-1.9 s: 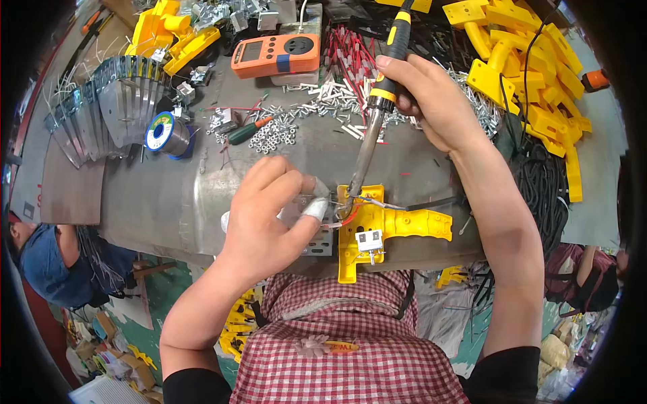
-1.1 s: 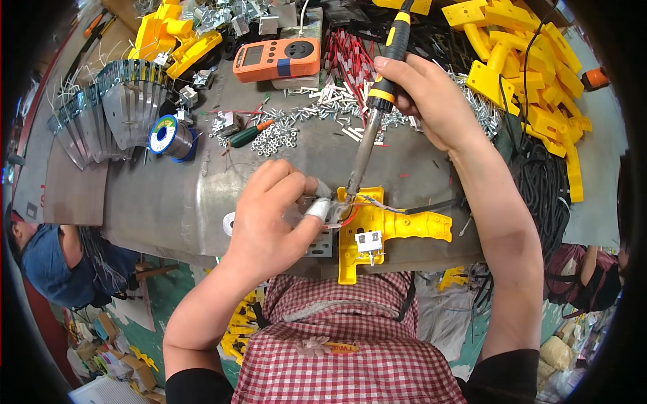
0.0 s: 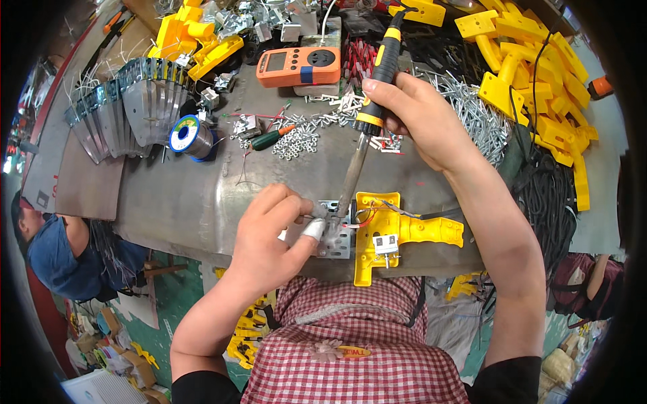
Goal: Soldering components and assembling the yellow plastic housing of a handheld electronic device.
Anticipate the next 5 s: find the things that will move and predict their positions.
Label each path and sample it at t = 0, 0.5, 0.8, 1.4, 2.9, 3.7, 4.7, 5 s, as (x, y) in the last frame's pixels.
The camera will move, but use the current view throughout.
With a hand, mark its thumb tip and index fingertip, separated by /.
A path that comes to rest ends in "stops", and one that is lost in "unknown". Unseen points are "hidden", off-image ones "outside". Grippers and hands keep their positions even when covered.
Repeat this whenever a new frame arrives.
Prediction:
black and yellow soldering iron: (369, 119) (472, 187) (473, 195) (433, 170) (440, 165) (442, 166) (447, 167) (448, 167)
strand of solder wire: (249, 183) (263, 200) (262, 204) (262, 201) (266, 193) stops
red wire with white sleeve: (351, 226) (351, 226) (351, 226) (351, 226) (351, 226) (375, 223) (376, 210) (375, 207)
left hand: (309, 234)/(307, 218) (339, 255)/(333, 242) (341, 257)/(337, 245) (344, 256)/(337, 245) (320, 233)/(326, 211) (359, 232)/(365, 222) (370, 235)/(372, 224) (371, 235)/(375, 219)
right hand: (364, 85)/(370, 104) (491, 166)/(476, 170) (482, 167)/(465, 177) (438, 141)/(430, 154) (452, 138)/(446, 153) (454, 140)/(447, 155) unknown

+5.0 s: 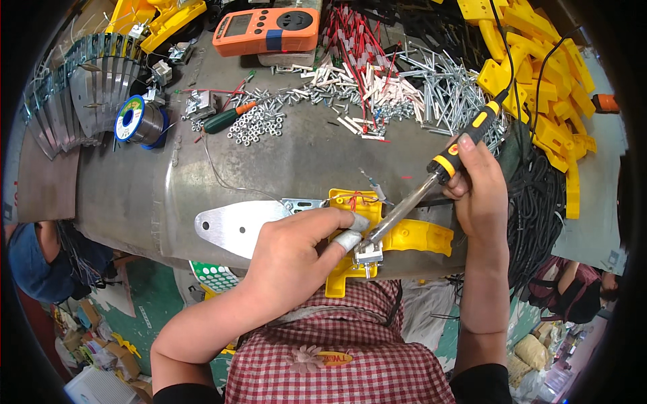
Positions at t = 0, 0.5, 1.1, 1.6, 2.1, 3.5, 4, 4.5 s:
black and yellow soldering iron: (444, 165) (465, 172) (461, 172) (452, 169) (446, 167) stops
strand of solder wire: (222, 185) (222, 185) (222, 185) (222, 185) (222, 185) (211, 194) (215, 193) (216, 190)
red wire with white sleeve: (354, 209) (354, 209) (353, 208) (351, 207) (351, 208) (354, 228) stops
left hand: (347, 240)/(352, 221) (348, 241)/(351, 222) (348, 240)/(352, 224) (344, 242)/(347, 224) (342, 246)/(344, 223) (258, 261)/(265, 227) (295, 260)/(307, 248) (320, 244)/(330, 230)
right hand: (464, 136)/(451, 151) (486, 146)/(472, 157) (482, 147)/(468, 157) (473, 142)/(460, 156) (465, 141)/(453, 154) (462, 139)/(452, 156) (462, 137)/(450, 157) (461, 140)/(447, 158)

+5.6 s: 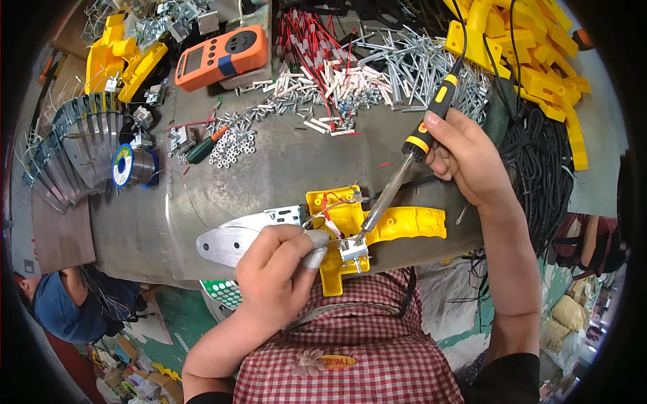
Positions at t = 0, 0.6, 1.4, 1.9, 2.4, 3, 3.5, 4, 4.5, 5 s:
black and yellow soldering iron: (418, 144) (418, 146) (419, 146) (421, 147) (423, 149) (447, 130) outside outside stops
left hand: (315, 251)/(314, 238) (295, 254)/(294, 221) (330, 233)/(340, 208) (339, 228)/(340, 210) (341, 234)/(341, 213) (343, 235)/(342, 213) (350, 236)/(349, 216) (352, 238)/(349, 219) (349, 242)/(350, 219) (349, 242)/(346, 224)
right hand: (430, 113)/(423, 135) (430, 115)/(425, 135) (431, 114)/(423, 136) (434, 116)/(426, 136) (438, 116)/(430, 133) (462, 100)/(451, 118) outside (317, 68)/(322, 74) (351, 194)/(348, 184) (330, 191)/(330, 177)

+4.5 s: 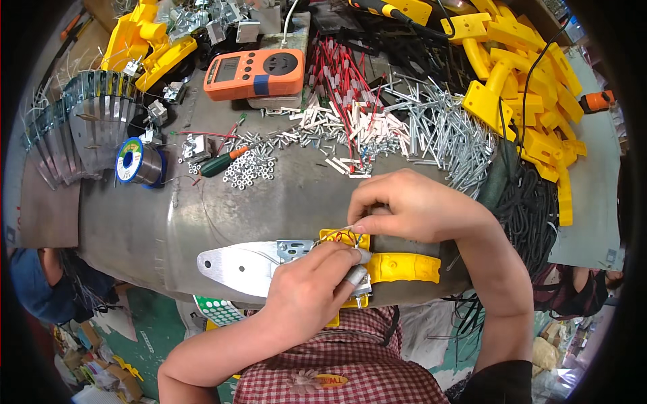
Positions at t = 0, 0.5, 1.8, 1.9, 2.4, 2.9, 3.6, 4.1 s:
small white insulating sleeve: hidden hidden (339, 225) (342, 221) (330, 235) (343, 221) hidden hidden
right hand: (361, 235)/(359, 225) (345, 230)/(346, 217) (349, 223)/(351, 217) (350, 221)/(352, 217) (342, 230)/(343, 221) (340, 232)/(341, 222) (352, 226)/(353, 216) (338, 230)/(341, 221)

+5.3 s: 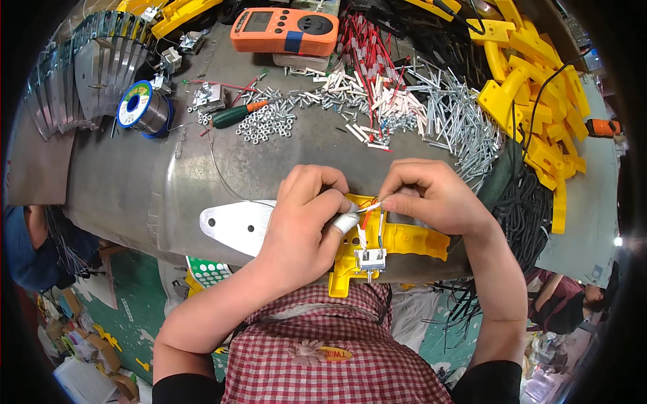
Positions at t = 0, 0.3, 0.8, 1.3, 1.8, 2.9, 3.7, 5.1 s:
small white and metal thermostat switch: (371, 260) (371, 260) (371, 260) (358, 261) (357, 262) (357, 255) stops
small white insulating sleeve: (372, 207) (360, 213) (355, 199) stops
red wire with white sleeve: (362, 235) (362, 235) (356, 239) (346, 212) (344, 255) (349, 240) stops
left hand: (343, 220)/(340, 211) (344, 221)/(340, 211) (337, 248)/(354, 224) (336, 250)/(341, 236) (330, 253)/(337, 241) (345, 230)/(374, 221) (356, 230)/(376, 223) (357, 237)/(371, 223)
right hand: (383, 209)/(382, 202) (369, 212)/(368, 208) (386, 272)/(395, 235) (359, 277)/(374, 249) (360, 277)/(374, 250) (359, 269)/(374, 248) stops

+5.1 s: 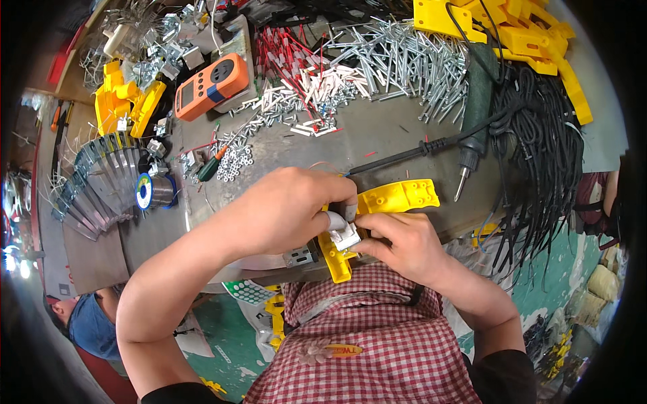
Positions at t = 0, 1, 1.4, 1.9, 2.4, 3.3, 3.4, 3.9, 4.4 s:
metal heating plate with perforated bracket: (273, 261) (245, 242) (248, 241) (251, 242) (252, 241) (259, 233) (259, 233) (262, 244) (262, 242)
small white and metal thermostat switch: (345, 236) (348, 244) (364, 239) (353, 255) (356, 243) (353, 232) (351, 229) (345, 232) (345, 229)
left hand: (331, 223)/(341, 205) (340, 271)/(339, 211) (337, 269)/(335, 217) (337, 270)/(336, 211) (335, 267)/(334, 222) (308, 271)/(299, 248) (297, 258)/(279, 235) (330, 252)/(328, 228) (326, 251)/(332, 217)
right hand: (355, 252)/(362, 227) (362, 278)/(368, 253) (352, 253)/(368, 214) (362, 270)/(351, 237) (360, 257)/(356, 227) (361, 249)/(354, 219) (361, 246)/(350, 218) (365, 242)/(346, 220) (366, 241)/(352, 215)

